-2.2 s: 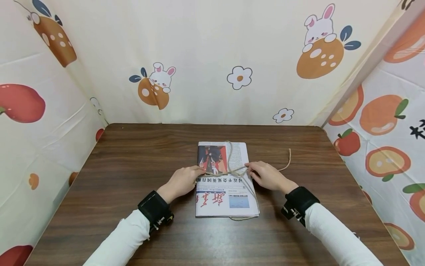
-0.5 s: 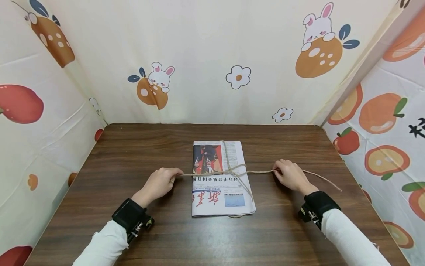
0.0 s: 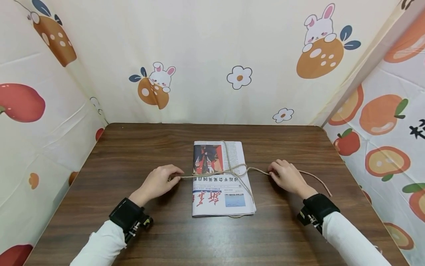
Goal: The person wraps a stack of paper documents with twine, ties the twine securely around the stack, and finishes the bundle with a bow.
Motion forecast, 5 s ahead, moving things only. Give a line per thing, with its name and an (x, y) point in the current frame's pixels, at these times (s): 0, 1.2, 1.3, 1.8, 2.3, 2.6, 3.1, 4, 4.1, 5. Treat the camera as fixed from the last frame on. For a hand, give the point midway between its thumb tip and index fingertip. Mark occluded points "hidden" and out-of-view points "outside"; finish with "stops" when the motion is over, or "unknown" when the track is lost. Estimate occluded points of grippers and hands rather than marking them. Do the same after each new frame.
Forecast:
left hand: (180, 177) (191, 178) (192, 178) (194, 180) (194, 181) (195, 181) (194, 182) (194, 178) (194, 178) (190, 176)
right hand: (271, 174) (252, 197) (253, 198) (253, 198) (251, 197) (250, 196) (245, 197) (247, 182) (247, 177) (247, 171)

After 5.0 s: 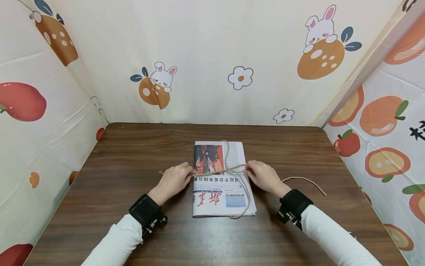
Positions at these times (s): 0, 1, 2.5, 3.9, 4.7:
left hand: (191, 176) (171, 176) (192, 179) (182, 176) (197, 176)

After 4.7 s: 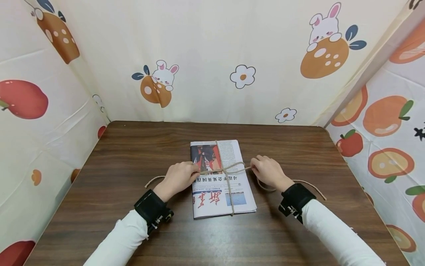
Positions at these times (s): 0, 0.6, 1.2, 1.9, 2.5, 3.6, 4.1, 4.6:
left hand: (199, 175) (209, 174) (213, 177) stops
right hand: (254, 169) (259, 169) (264, 167) (255, 152) (253, 137) (228, 127) (226, 125) (222, 134)

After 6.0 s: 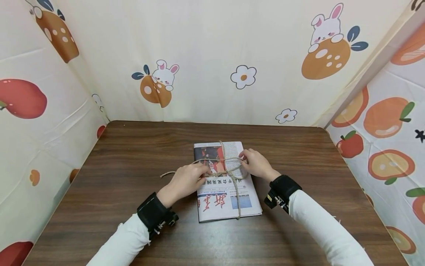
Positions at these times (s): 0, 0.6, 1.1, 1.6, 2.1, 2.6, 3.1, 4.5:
left hand: (207, 177) (192, 180) (177, 182) (177, 171) (197, 153) (216, 145) (228, 143) (215, 149)
right hand: (241, 160) (246, 166) (247, 170) (247, 170) (246, 170) (247, 170) (247, 169) (243, 165)

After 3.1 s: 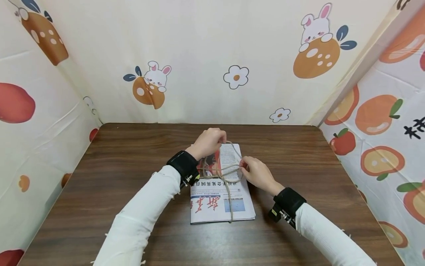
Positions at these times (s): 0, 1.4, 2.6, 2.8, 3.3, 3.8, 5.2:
left hand: (222, 143) (209, 149) (208, 162) (208, 160) (209, 153) (211, 153) (213, 153)
right hand: (242, 169) (238, 165) (228, 156) (228, 155) (229, 156) (224, 156) (225, 161)

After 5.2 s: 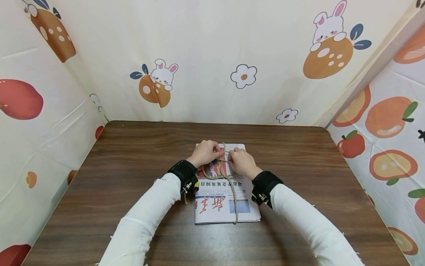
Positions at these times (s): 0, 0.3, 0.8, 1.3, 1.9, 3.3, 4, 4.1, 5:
left hand: (219, 154) (219, 153) (219, 152) (203, 154) (199, 170) (187, 174) (169, 175) (169, 177) (204, 175)
right hand: (230, 162) (228, 160) (230, 160) (233, 161) (233, 162) (252, 166) (265, 169) (265, 171) (242, 170)

